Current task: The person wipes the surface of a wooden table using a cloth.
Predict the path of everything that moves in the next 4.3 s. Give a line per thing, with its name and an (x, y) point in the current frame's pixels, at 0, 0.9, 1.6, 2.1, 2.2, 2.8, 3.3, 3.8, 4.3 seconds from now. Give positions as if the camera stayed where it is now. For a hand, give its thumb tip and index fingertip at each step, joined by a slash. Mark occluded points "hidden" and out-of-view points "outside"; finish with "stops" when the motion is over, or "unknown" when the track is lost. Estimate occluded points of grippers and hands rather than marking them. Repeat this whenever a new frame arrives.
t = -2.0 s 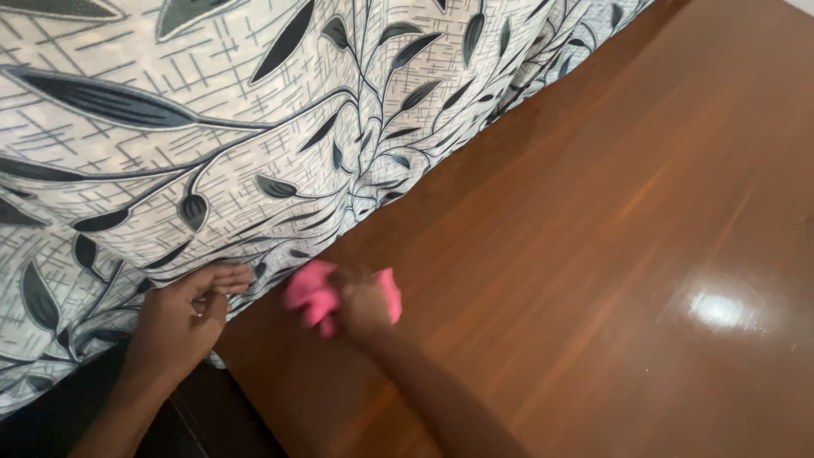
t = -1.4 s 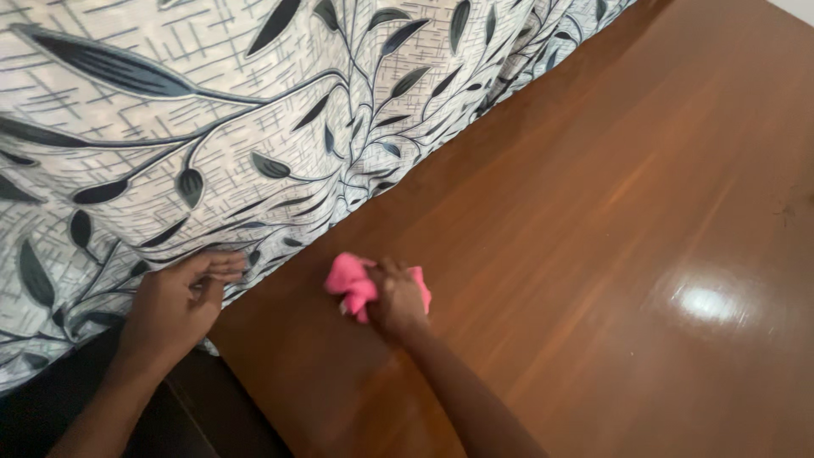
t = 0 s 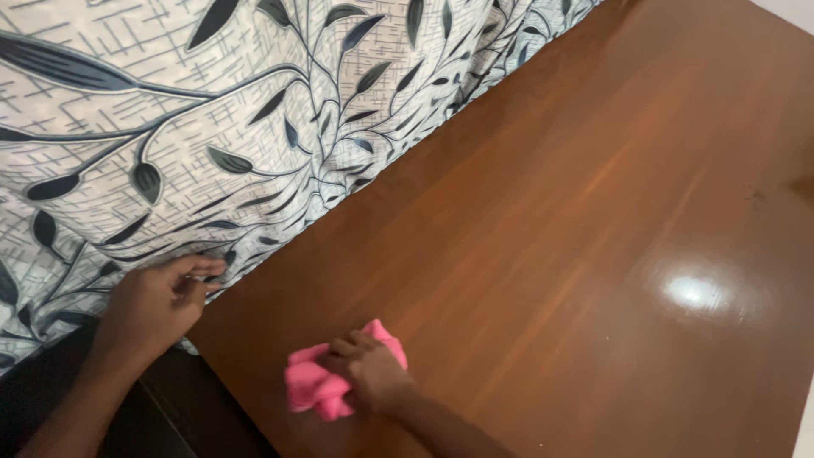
pink cloth: (336, 373) (340, 422) (337, 402) (411, 390) (415, 359) (393, 382) (468, 272) (360, 424) (475, 307)
left hand: (201, 279)/(217, 264) (215, 303)/(226, 286) (280, 367)/(310, 345) (270, 373)/(311, 342) (268, 373)/(312, 341) (273, 376)/(313, 339) (268, 372)/(314, 338) (278, 372)/(314, 339) (268, 373)/(312, 338)
right hand: (346, 377)/(337, 352) (351, 450)/(326, 418) (347, 415)/(331, 404) (413, 412)/(401, 378) (414, 392)/(410, 357) (397, 406)/(382, 368) (468, 283)/(466, 259) (370, 452)/(354, 415) (473, 321)/(473, 298)

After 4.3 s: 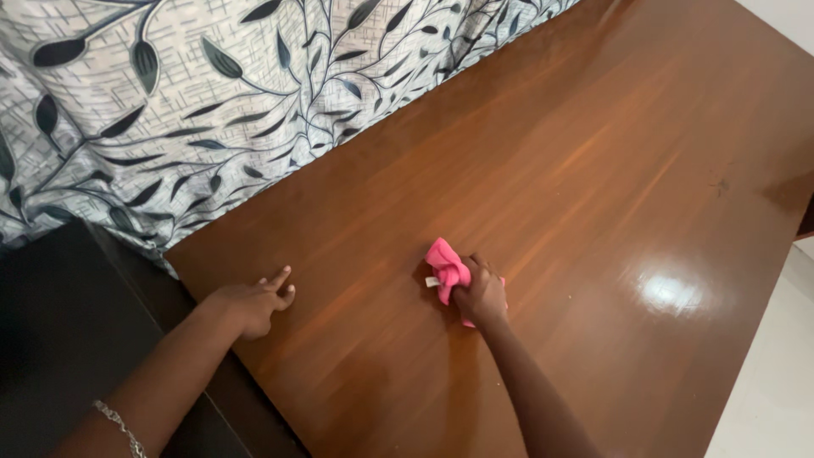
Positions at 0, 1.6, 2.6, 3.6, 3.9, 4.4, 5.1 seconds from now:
pink cloth: (454, 276) (448, 318) (382, 383) outside (441, 419) (472, 457) (518, 375)
left hand: (247, 316)/(294, 292) (240, 311)/(284, 291) (316, 365)/(348, 332) (288, 360)/(341, 336) (298, 357)/(343, 334) (369, 376)/(355, 347) (394, 408)/(373, 355)
right hand: (451, 290)/(453, 268) (448, 335)/(442, 307) (377, 405)/(380, 379) outside (435, 445)/(430, 402) outside/(464, 439) (520, 402)/(513, 366)

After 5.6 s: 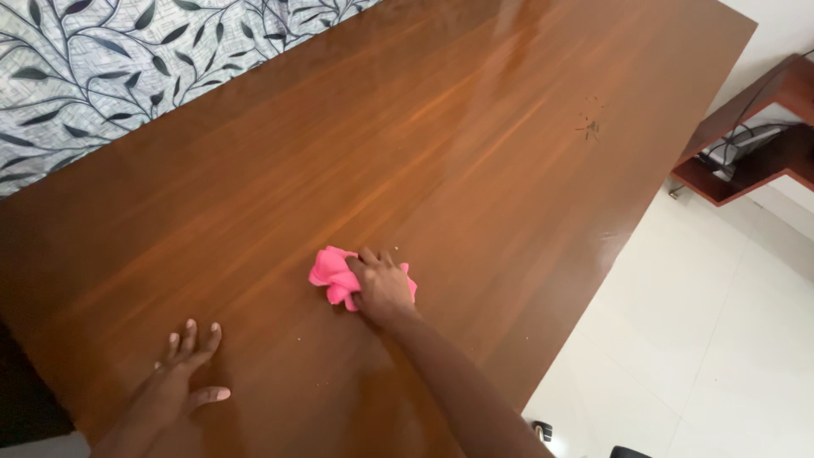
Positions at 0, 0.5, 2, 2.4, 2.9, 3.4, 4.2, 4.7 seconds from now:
pink cloth: (350, 277) (339, 255) (270, 420) outside outside outside (305, 410) (310, 413)
left hand: (228, 395)/(218, 326) (227, 400)/(219, 328) (228, 388)/(218, 325) (233, 388)/(222, 322) (235, 380)/(222, 320) (244, 376)/(229, 327) (248, 405)/(223, 324) (247, 411)/(225, 328)
right hand: (355, 298)/(350, 264) (340, 272)/(341, 246) (285, 376)/(271, 400) outside/(254, 436) outside outside (304, 445)/(303, 398) (315, 438)/(302, 398)

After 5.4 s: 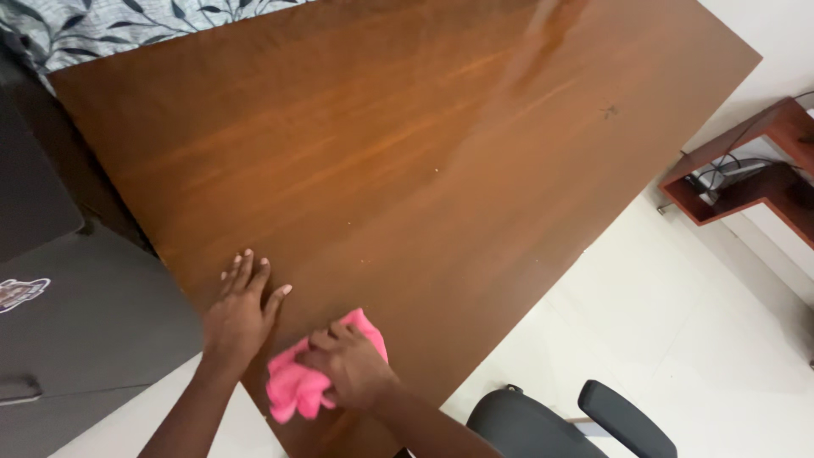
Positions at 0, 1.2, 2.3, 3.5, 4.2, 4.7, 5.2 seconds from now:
pink cloth: (315, 369) (379, 342) (408, 287) (441, 262) (479, 207) (458, 155) (450, 166)
left hand: (289, 288)/(263, 258) (288, 300)/(279, 290) (290, 299)/(283, 278) (399, 234)/(396, 215) (422, 174)/(413, 182) (425, 178)/(416, 175) (429, 173)/(417, 152)
right hand: (327, 394)/(302, 363) (373, 367)/(374, 330) (408, 298)/(405, 270) (443, 273)/(438, 245) (483, 224)/(475, 198) (462, 167)/(454, 142) (454, 179)/(446, 157)

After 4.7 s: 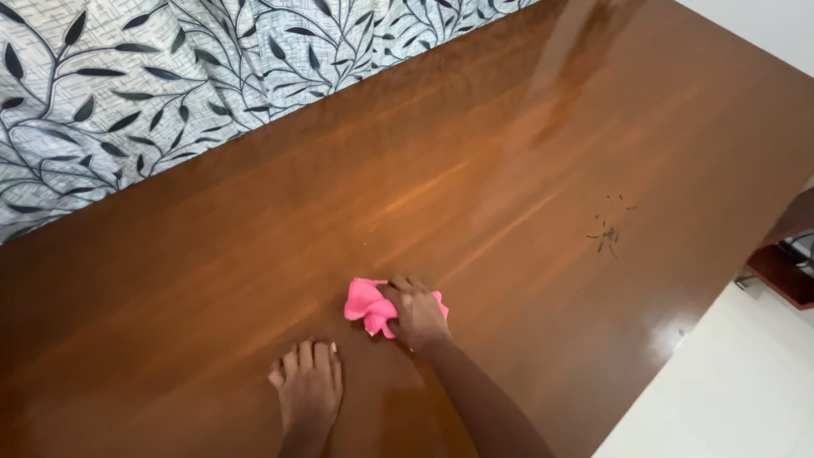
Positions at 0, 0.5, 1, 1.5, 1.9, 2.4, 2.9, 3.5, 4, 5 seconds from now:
pink cloth: (384, 308) (373, 325) (466, 320) (426, 329) (427, 338) (402, 283) (381, 257) (365, 264) (353, 235) (322, 239)
left hand: (334, 350)/(324, 345) (330, 351)/(312, 324) (331, 361)/(307, 329) (334, 362)/(319, 333) (328, 363)/(298, 338) (341, 318)/(323, 293) (329, 263)/(310, 248) (317, 258)/(284, 244) (321, 258)/(292, 240) (317, 256)/(281, 246)
right hand: (391, 323)/(378, 292) (380, 341)/(367, 314) (468, 333)/(456, 306) (435, 345)/(419, 317) (440, 352)/(421, 325) (407, 298)/(395, 269) (391, 275)/(373, 245) (376, 274)/(354, 254) (368, 248)/(340, 223) (333, 254)/(312, 235)

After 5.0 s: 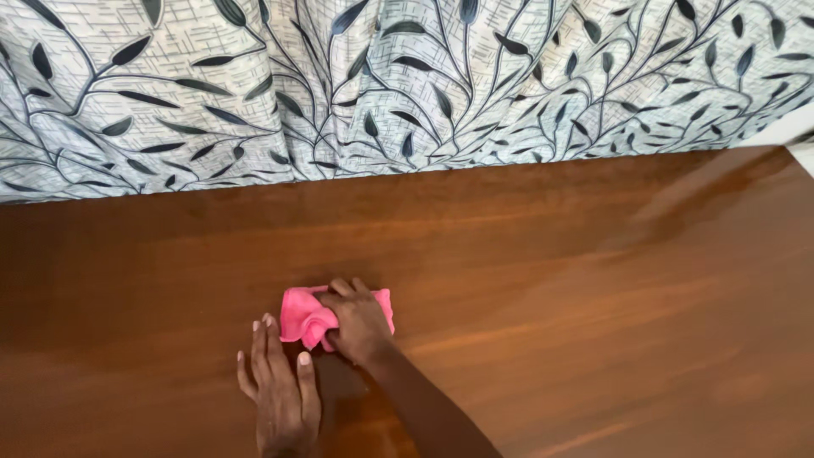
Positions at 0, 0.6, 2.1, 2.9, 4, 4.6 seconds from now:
pink cloth: (324, 316) (304, 300) (350, 215) (311, 200) (258, 250) (258, 250)
left hand: (303, 354)/(270, 320) (311, 354)/(263, 323) (217, 305)/(209, 280) (221, 309)/(208, 277) (224, 319)/(219, 300) (211, 315)/(196, 285)
right hand: (329, 338)/(316, 307) (312, 313)/(288, 283) (348, 225)/(343, 203) (316, 205)/(306, 176) (263, 267)/(252, 243) (258, 251)/(251, 235)

